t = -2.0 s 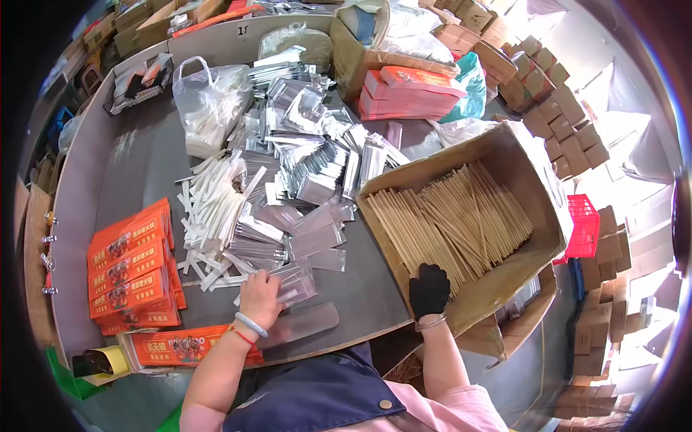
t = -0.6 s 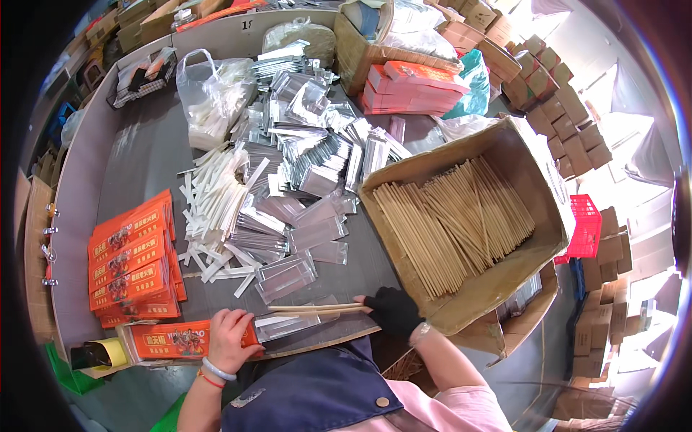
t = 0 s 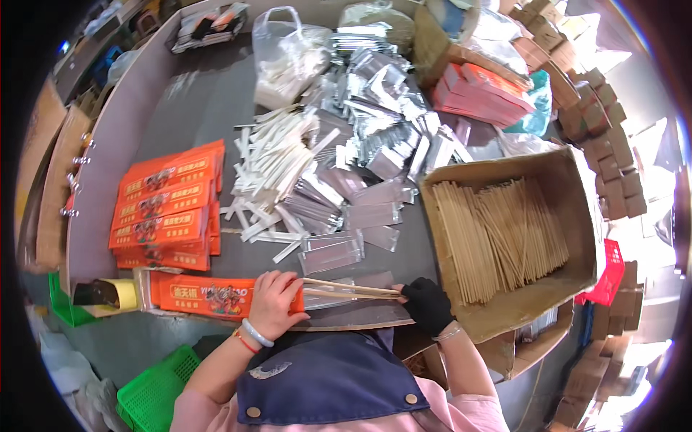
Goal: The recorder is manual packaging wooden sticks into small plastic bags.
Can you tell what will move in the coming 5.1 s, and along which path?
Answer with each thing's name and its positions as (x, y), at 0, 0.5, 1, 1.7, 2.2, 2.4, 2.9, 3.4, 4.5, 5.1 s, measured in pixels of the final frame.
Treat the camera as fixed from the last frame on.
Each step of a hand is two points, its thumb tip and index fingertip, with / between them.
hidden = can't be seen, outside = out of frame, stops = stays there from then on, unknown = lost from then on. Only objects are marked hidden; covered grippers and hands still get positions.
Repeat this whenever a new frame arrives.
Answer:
translucent plastic guide strip: (351, 289) (351, 289) (351, 289) (351, 289) (331, 288) (329, 293) stops
orange printed sleeve: (229, 296) (224, 295) (231, 293) (235, 291) (156, 232) stops
pair of wooden chopsticks: (351, 289) (342, 292) (314, 288) hidden hidden hidden hidden hidden hidden hidden
small clear plastic packet: hidden hidden hidden hidden hidden hidden hidden (325, 255) (330, 251) (328, 299)
white wrapped toothpick: hidden hidden hidden hidden hidden (282, 252) (282, 252) (279, 255) (325, 260) (325, 297)
left hand: (304, 318)/(300, 282) (303, 317)/(301, 283) (297, 310)/(297, 271) (293, 299)/(309, 275) (273, 288)/(254, 259) (291, 301)/(258, 265) (279, 267)/(273, 254) (267, 265)/(261, 262) (308, 269)/(312, 250) (311, 309)/(311, 297)
right hand: (398, 301)/(397, 290) (391, 296)/(383, 284) (354, 291)/(351, 282) (317, 296)/(325, 263) (359, 310)/(364, 275) (358, 314)/(359, 279) (391, 273)/(398, 261) (460, 268)/(464, 267) (421, 411)/(430, 408) (453, 278)/(460, 276)

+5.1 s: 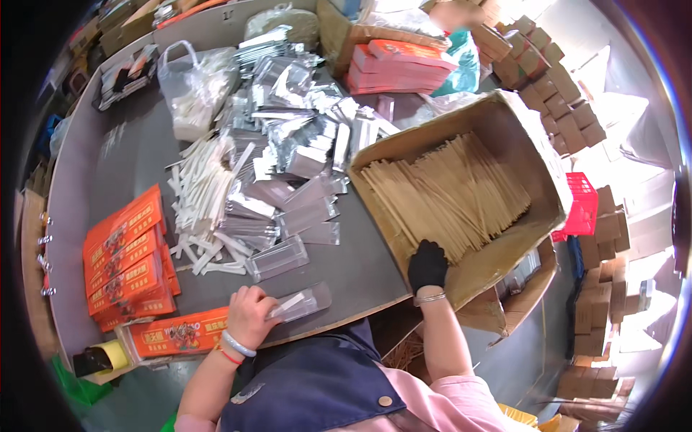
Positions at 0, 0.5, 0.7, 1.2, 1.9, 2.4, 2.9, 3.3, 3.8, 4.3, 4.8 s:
translucent plastic guide strip: (299, 305) (299, 305) (299, 305) (290, 303) (298, 295) (287, 304) (299, 309) (273, 315) (294, 305) stops
orange printed sleeve: (192, 334) (191, 332) (203, 330) (202, 329) (122, 284) stops
pair of wooden chopsticks: hidden (317, 304) (280, 306) hidden hidden hidden hidden hidden hidden hidden hidden
pair of wooden chopsticks: hidden hidden hidden hidden hidden hidden hidden hidden hidden (354, 238) (290, 302)
small clear plastic packet: hidden hidden hidden hidden hidden hidden hidden hidden (282, 258) (298, 298) (290, 305)
white wrapped toothpick: hidden hidden hidden hidden hidden hidden hidden hidden (247, 263) (290, 295) (284, 296)
left hand: (279, 321)/(275, 309) (258, 339)/(246, 304) (275, 332)/(262, 296) (275, 326)/(277, 297) (264, 318)/(231, 286) (265, 321)/(224, 284) (269, 324)/(225, 289) (254, 308)/(227, 274) (254, 276)/(248, 269) (285, 308)/(276, 296) (279, 331)/(265, 299)
right hand: (416, 254)/(422, 250) (370, 296)/(365, 290) (319, 297)/(314, 288) (295, 317)/(288, 285) (325, 311)/(322, 276) (314, 318)/(308, 284) (328, 322)/(323, 288) (286, 323)/(280, 289) (423, 244)/(430, 239) (399, 253)/(396, 245) (331, 290)/(332, 283)

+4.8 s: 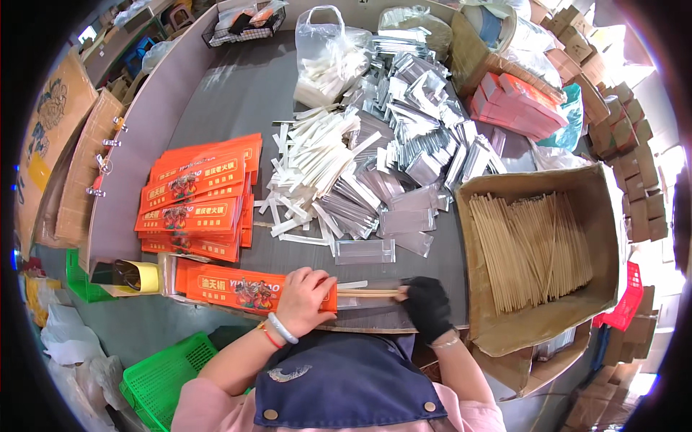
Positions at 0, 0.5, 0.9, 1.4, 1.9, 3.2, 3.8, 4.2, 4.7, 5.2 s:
translucent plastic guide strip: (362, 295) (359, 294) (372, 287) (333, 295) (365, 292) (365, 292) (364, 277) (361, 297) stops
orange printed sleeve: (257, 293) (258, 290) (187, 213) (187, 213) (187, 213) (187, 213) hidden hidden hidden hidden
orange printed sleeve: hidden hidden (243, 286) (243, 286) (243, 286) (258, 291) (225, 240) (191, 168) stops
small clear plastic packet: (364, 252) (364, 252) (364, 252) (364, 252) (364, 252) (363, 293) hidden hidden hidden hidden
small clear plastic packet: hidden hidden hidden hidden hidden hidden hidden hidden (408, 221) (375, 247)
white wrapped toothpick: hidden hidden hidden (304, 237) (319, 250) (346, 286) hidden hidden hidden hidden
left hand: (333, 316)/(334, 282) (332, 301)/(341, 294) (302, 283)/(288, 249) (316, 298)/(297, 261) (315, 255)/(312, 249) (335, 313)/(338, 278) (298, 275)/(306, 266) (320, 300)/(291, 260) (293, 252)/(284, 231) (289, 241)/(286, 239)
right hand: (399, 296)/(403, 289) (366, 310)/(372, 279) (398, 311)/(415, 281) (340, 317)/(350, 285) (491, 281)/(497, 276) (389, 298)/(392, 289) (382, 305)/(399, 274) (380, 320)/(395, 287) (375, 259)/(392, 227) (396, 263)/(413, 234)

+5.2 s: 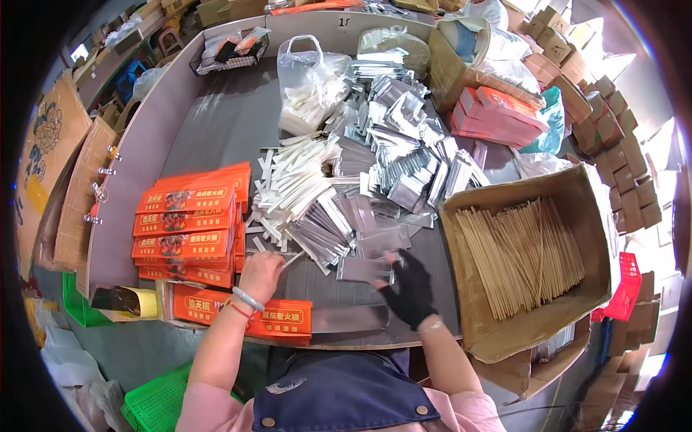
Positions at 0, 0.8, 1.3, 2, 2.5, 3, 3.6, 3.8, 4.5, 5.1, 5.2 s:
translucent plastic guide strip: (351, 319) (351, 319) (351, 319) (352, 308) (353, 310) (333, 317) (374, 310) stops
orange printed sleeve: (240, 312) (240, 312) (240, 312) (253, 314) (179, 233) stops
orange printed sleeve: hidden hidden hidden hidden (240, 312) (240, 312) (240, 312) (240, 312) (240, 312) (261, 314) (259, 314)
pair of wooden chopsticks: hidden hidden hidden hidden hidden hidden hidden hidden (398, 283) (353, 312) hidden
small clear plastic packet: (364, 269) (367, 272) (354, 318) hidden hidden hidden hidden hidden hidden hidden hidden
small clear plastic packet: hidden hidden hidden hidden (374, 274) (374, 274) (374, 274) (376, 277) (359, 319) (357, 314) hidden
white wrapped toothpick: (291, 260) (359, 268) (346, 316) hidden hidden hidden hidden hidden hidden hidden hidden
white wrapped toothpick: hidden (348, 285) (348, 285) (348, 285) (348, 285) (348, 285) (359, 284) (359, 284) (347, 318) hidden hidden
left hand: (281, 268)/(279, 266) (352, 275)/(349, 266) (324, 331)/(324, 305) (327, 327)/(341, 303) (311, 321)/(286, 286) (320, 311)/(306, 281) (356, 281)/(355, 276) (356, 284)/(359, 276) (340, 326)/(339, 311) (332, 332)/(335, 298) (331, 326)/(338, 295)
right hand: (386, 283)/(400, 254) (482, 291)/(490, 286) (432, 310)/(431, 301) (347, 324)/(359, 299) (378, 331)/(392, 301) (355, 323)/(366, 293) (480, 297)/(486, 293) (478, 296)/(485, 293) (444, 305)/(445, 296) (374, 318)/(378, 307) (345, 327)/(351, 305)

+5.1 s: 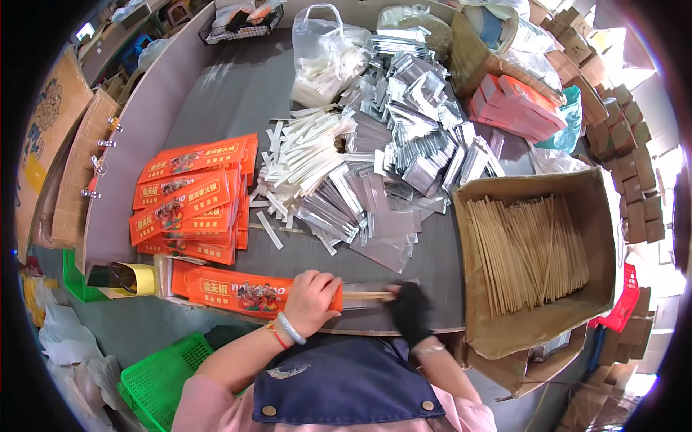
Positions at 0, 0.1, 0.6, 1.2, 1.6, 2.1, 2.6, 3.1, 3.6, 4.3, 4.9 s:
translucent plastic guide strip: (373, 295) (373, 295) (369, 285) (339, 302) (357, 301) stops
orange printed sleeve: (261, 294) (259, 293) (178, 212) stops
orange printed sleeve: hidden hidden (239, 292) (239, 292) (239, 292) (239, 292) (239, 292) (252, 295) (257, 296) (177, 244) (177, 244)
pair of wooden chopsticks: hidden hidden hidden hidden hidden hidden (439, 250) (342, 301) hidden hidden hidden
small clear plastic packet: hidden hidden hidden hidden (392, 223) (390, 221) (385, 257) (351, 303) hidden hidden hidden
white wrapped toothpick: (269, 230) (269, 230) (269, 230) (269, 230) (272, 235) (322, 247) (380, 260) (348, 309) hidden hidden hidden
left hand: (333, 315)/(338, 280) (332, 308)/(341, 277) (295, 284)/(279, 254) (284, 266)/(285, 244) (271, 237)/(268, 231) (375, 235)/(373, 225) (370, 275)/(365, 265) (327, 321)/(328, 286) (328, 311)/(342, 295) (316, 303)/(287, 261) (327, 219)/(304, 185)
right hand: (376, 302)/(381, 291) (347, 310)/(354, 288) (384, 311)/(404, 281) (357, 306)/(366, 276) (490, 281)/(499, 279) (484, 285)/(488, 286) (472, 287)/(474, 276) (381, 311)/(379, 298) (356, 313)/(365, 281) (368, 326)/(378, 294) (389, 287)/(401, 264)

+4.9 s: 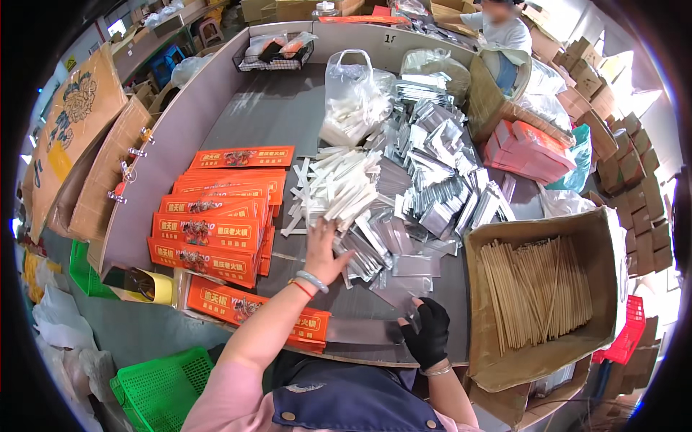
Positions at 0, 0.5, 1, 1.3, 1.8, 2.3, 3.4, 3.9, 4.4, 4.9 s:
translucent plastic guide strip: (364, 332) (364, 332) (364, 332) (364, 332) (364, 332) (364, 332) (364, 332) (376, 325) (343, 332) (368, 332)
orange printed sleeve: (254, 310) (254, 310) (254, 310) (254, 310) (254, 310) (254, 310) (275, 313) (212, 220) stops
small clear plastic packet: (415, 266) (415, 274) (391, 295) (391, 295) (391, 295) (393, 298) hidden hidden hidden hidden
white wrapped toothpick: hidden (291, 203) (294, 223) (312, 247) (344, 286) (386, 298) hidden hidden hidden hidden
left hand: (349, 253)/(330, 219) (295, 215)/(290, 213) (298, 234)/(294, 234) (314, 266)/(312, 261) (337, 283)/(338, 279) (375, 304)/(375, 288) (347, 335)/(357, 311) (314, 318)/(304, 283) (325, 325)/(309, 289) (310, 274)/(308, 270)
right hand: (402, 321)/(416, 300) (407, 290)/(428, 264) (475, 309)/(489, 298) (492, 320)/(501, 318) (488, 322)/(491, 323) (498, 319)/(496, 316) (354, 343)/(367, 322) (392, 346)/(409, 319) (343, 349)/(355, 317) (497, 319)/(505, 318)

